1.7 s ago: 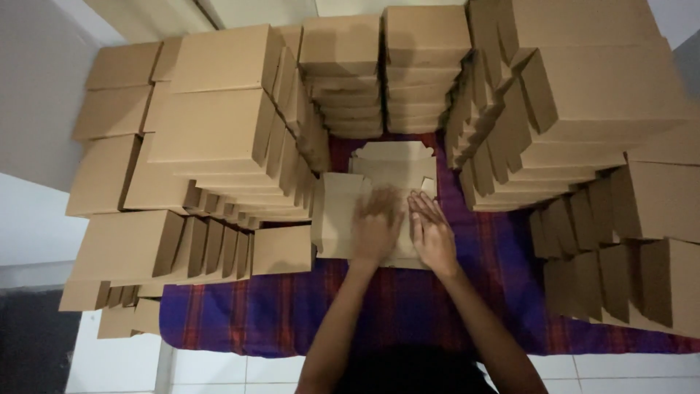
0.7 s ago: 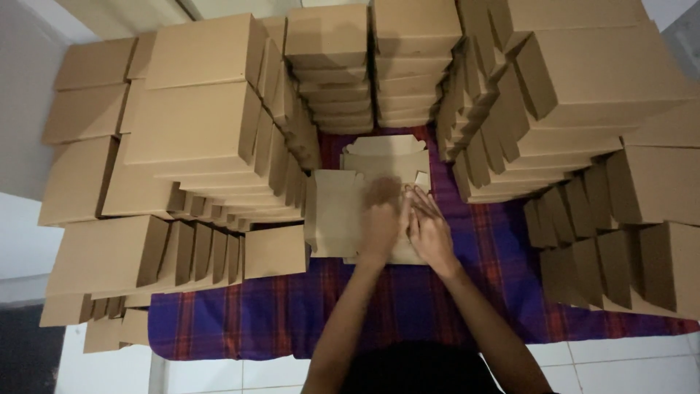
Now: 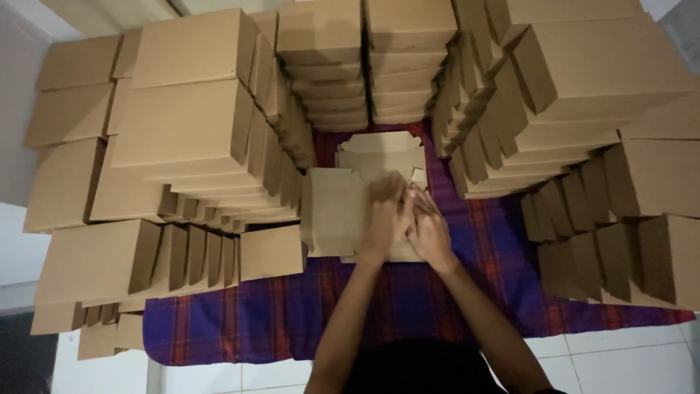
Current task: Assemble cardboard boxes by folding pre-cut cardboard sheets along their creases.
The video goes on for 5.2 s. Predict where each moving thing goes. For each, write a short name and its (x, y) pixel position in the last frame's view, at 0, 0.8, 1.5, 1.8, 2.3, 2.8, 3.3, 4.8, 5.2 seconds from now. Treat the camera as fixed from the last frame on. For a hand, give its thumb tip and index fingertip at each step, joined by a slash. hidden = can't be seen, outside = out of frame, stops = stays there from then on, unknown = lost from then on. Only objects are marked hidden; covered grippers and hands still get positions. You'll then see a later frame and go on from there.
left hand: (418, 182)/(405, 175) (414, 200)/(402, 181) (407, 199)/(399, 184) (398, 190)/(384, 187) (385, 203)/(380, 190) (378, 206)/(373, 188) (389, 203)/(389, 194) (366, 187)/(360, 168) (366, 193)/(363, 178)
right hand: (407, 210)/(404, 195) (409, 208)/(404, 192) (409, 207)/(403, 193) (408, 207)/(401, 191) (405, 194)/(399, 190) (405, 201)/(402, 186) (394, 199)/(391, 184) (375, 188)/(375, 169) (376, 194)/(373, 187)

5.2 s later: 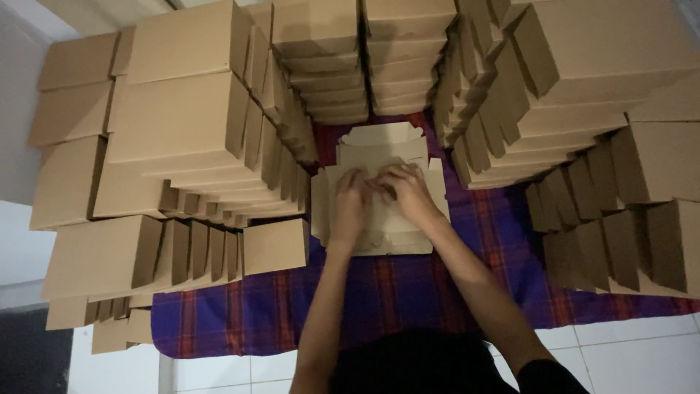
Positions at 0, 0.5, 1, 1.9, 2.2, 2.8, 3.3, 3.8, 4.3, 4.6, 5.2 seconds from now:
left hand: (369, 190)/(366, 174) (369, 204)/(374, 188) (369, 210)/(372, 189) (375, 210)/(375, 190) (378, 209)/(375, 192) (378, 209)/(377, 191) (376, 208)/(375, 191) (378, 210)/(377, 192) (378, 210)/(376, 192) stops
right hand: (380, 190)/(376, 183) (378, 187)/(373, 179) (386, 184)/(381, 167) (375, 188)/(368, 176) (375, 187)/(370, 180) (374, 189)/(367, 179) (379, 186)/(373, 175) (383, 186)/(377, 178) (378, 191)/(371, 181) (383, 183)/(378, 172) (376, 195)/(376, 188)

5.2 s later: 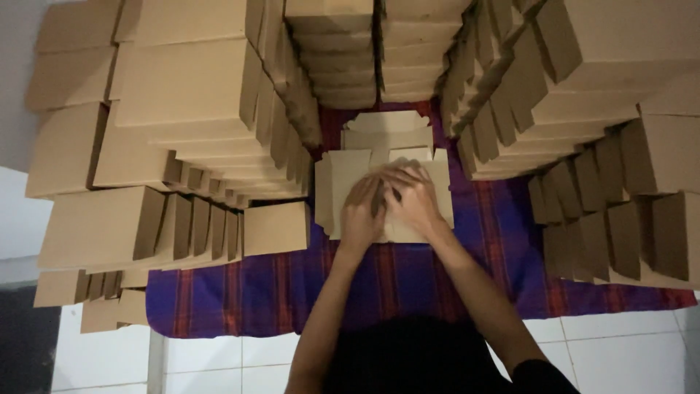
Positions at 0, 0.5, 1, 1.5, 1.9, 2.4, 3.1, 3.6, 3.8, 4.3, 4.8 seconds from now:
left hand: (383, 200)/(378, 177) (400, 178)/(387, 162) (396, 187)/(383, 166) (397, 180)/(386, 197) (397, 181)/(384, 168) (403, 181)/(390, 169) (396, 181)/(380, 172) (398, 178)/(389, 171) (402, 174)/(380, 172) (399, 172)/(382, 182) (387, 197)/(375, 177)
right hand: (382, 184)/(382, 176) (391, 200)/(391, 186) (387, 194)/(387, 183) (385, 193)/(388, 184) (384, 193)/(387, 181) (390, 204)/(391, 189) (386, 194)/(390, 185) (390, 199)/(392, 187) (384, 192)/(388, 184) (386, 189)/(389, 181) (440, 207)/(444, 196)

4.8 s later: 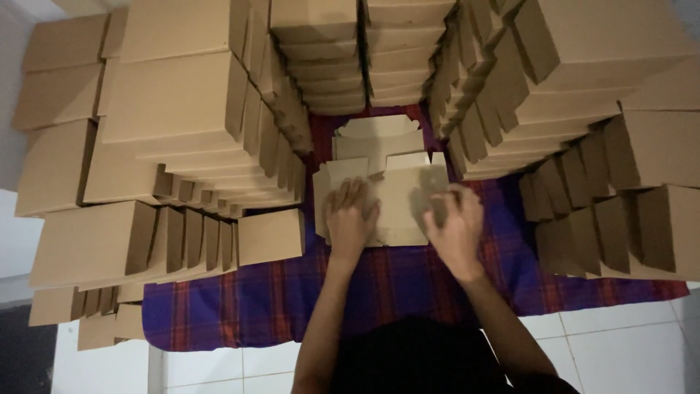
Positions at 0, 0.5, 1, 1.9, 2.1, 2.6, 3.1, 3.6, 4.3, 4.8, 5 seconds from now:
pre-cut brown cardboard box sheet: (382, 202) (393, 200) (398, 202) (397, 199) (399, 199) (397, 206) stops
left hand: (378, 202)/(366, 183) (378, 201)/(368, 183) (375, 198)/(367, 181) (362, 180)/(353, 160) (362, 181)/(352, 158) (374, 198)/(360, 184) (371, 207)/(361, 188) stops
right hand: (431, 210)/(435, 199) (459, 204)/(457, 199) (464, 211)/(466, 203) (382, 174)/(384, 157) (383, 176)/(385, 155) (376, 201)/(384, 185) (355, 193)/(354, 182) (383, 188)/(388, 181) (375, 192)/(374, 183) (388, 194)/(384, 186) (390, 186)/(387, 180)

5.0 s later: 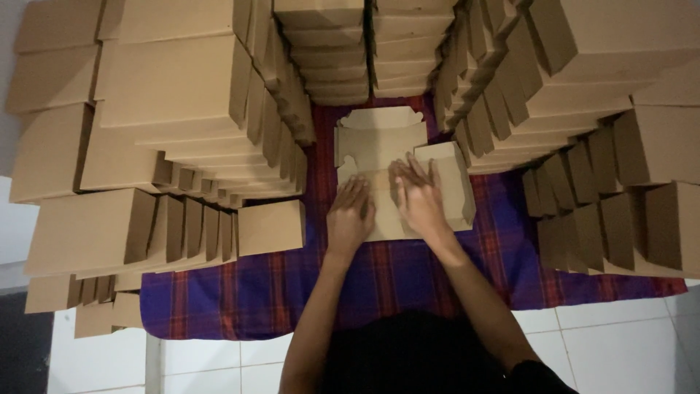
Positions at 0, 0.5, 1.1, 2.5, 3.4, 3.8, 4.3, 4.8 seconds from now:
left hand: (371, 199)/(368, 182) (370, 198)/(367, 182) (373, 198)/(369, 182) (373, 198)/(369, 180) (373, 199)/(367, 180) (373, 198)/(368, 182) (385, 187)/(373, 189) (389, 186)/(371, 178)
right hand: (397, 178)/(394, 171) (381, 184)/(381, 180) (386, 184)/(384, 172) (388, 184)/(384, 173) (357, 184)/(354, 176) (381, 183)/(379, 172) (391, 203)/(386, 183) (394, 203)/(390, 183)

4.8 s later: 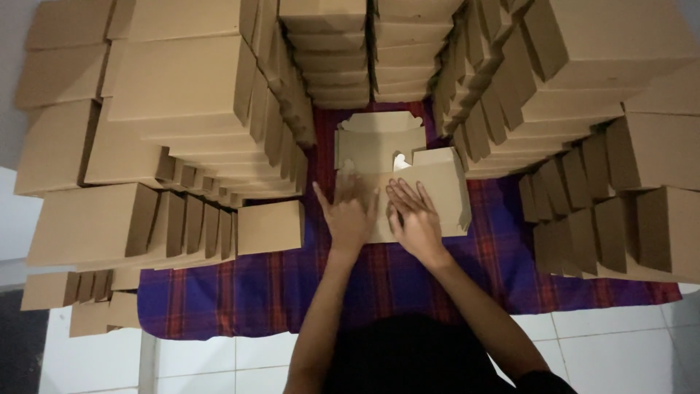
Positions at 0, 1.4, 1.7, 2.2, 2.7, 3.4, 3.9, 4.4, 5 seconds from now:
left hand: (386, 189)/(369, 181) (378, 189)/(366, 179) (410, 180)/(396, 172) (408, 191)/(398, 177) (384, 191)/(368, 174) (394, 189)/(380, 179) (371, 208)/(366, 179) (366, 213)/(352, 176) (371, 195)/(358, 163)
right hand: (391, 207)/(387, 187) (392, 211)/(389, 189) (391, 214)/(391, 197) (393, 214)/(392, 199) (394, 212)/(390, 192) (392, 214)/(388, 193) (395, 212)/(393, 193) (453, 226)/(456, 222) (475, 218)/(475, 214)

